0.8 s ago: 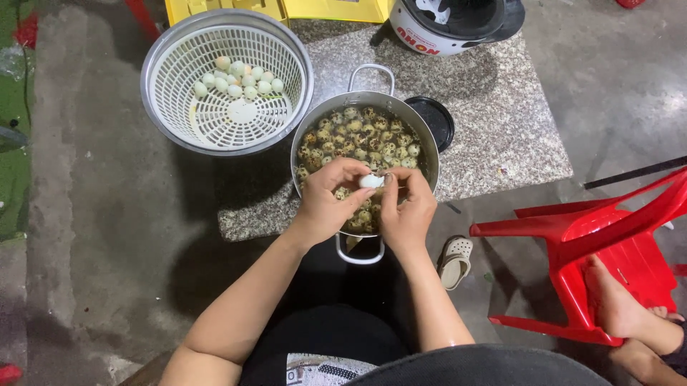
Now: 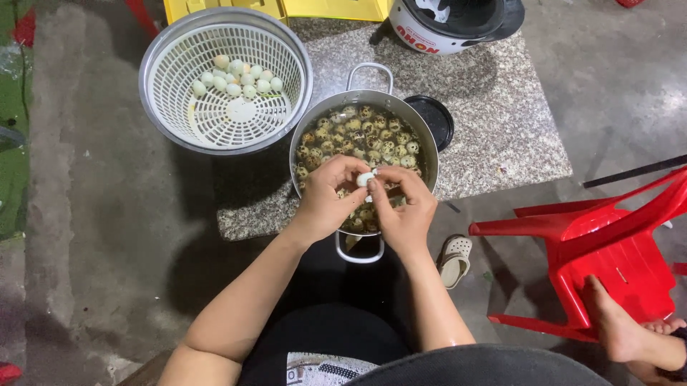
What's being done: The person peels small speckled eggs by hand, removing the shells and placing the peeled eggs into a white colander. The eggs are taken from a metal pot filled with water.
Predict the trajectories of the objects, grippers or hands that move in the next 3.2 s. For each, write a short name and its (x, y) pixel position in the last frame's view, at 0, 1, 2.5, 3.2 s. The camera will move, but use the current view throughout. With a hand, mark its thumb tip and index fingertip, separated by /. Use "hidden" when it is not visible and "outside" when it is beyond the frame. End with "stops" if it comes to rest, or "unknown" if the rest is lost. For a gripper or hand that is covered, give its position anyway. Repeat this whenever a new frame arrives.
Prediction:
peeled white quail egg: (366, 179) hidden (223, 112) (223, 112)
speckled quail egg: hidden hidden (386, 178) (374, 172)
left hand: (368, 189)/(368, 170) (342, 173)/(361, 159) (362, 176)/(368, 161) (366, 172)/(367, 164)
right hand: (373, 178)/(375, 175) (361, 190)/(370, 178) (386, 187)/(393, 179) (380, 176)/(383, 171)

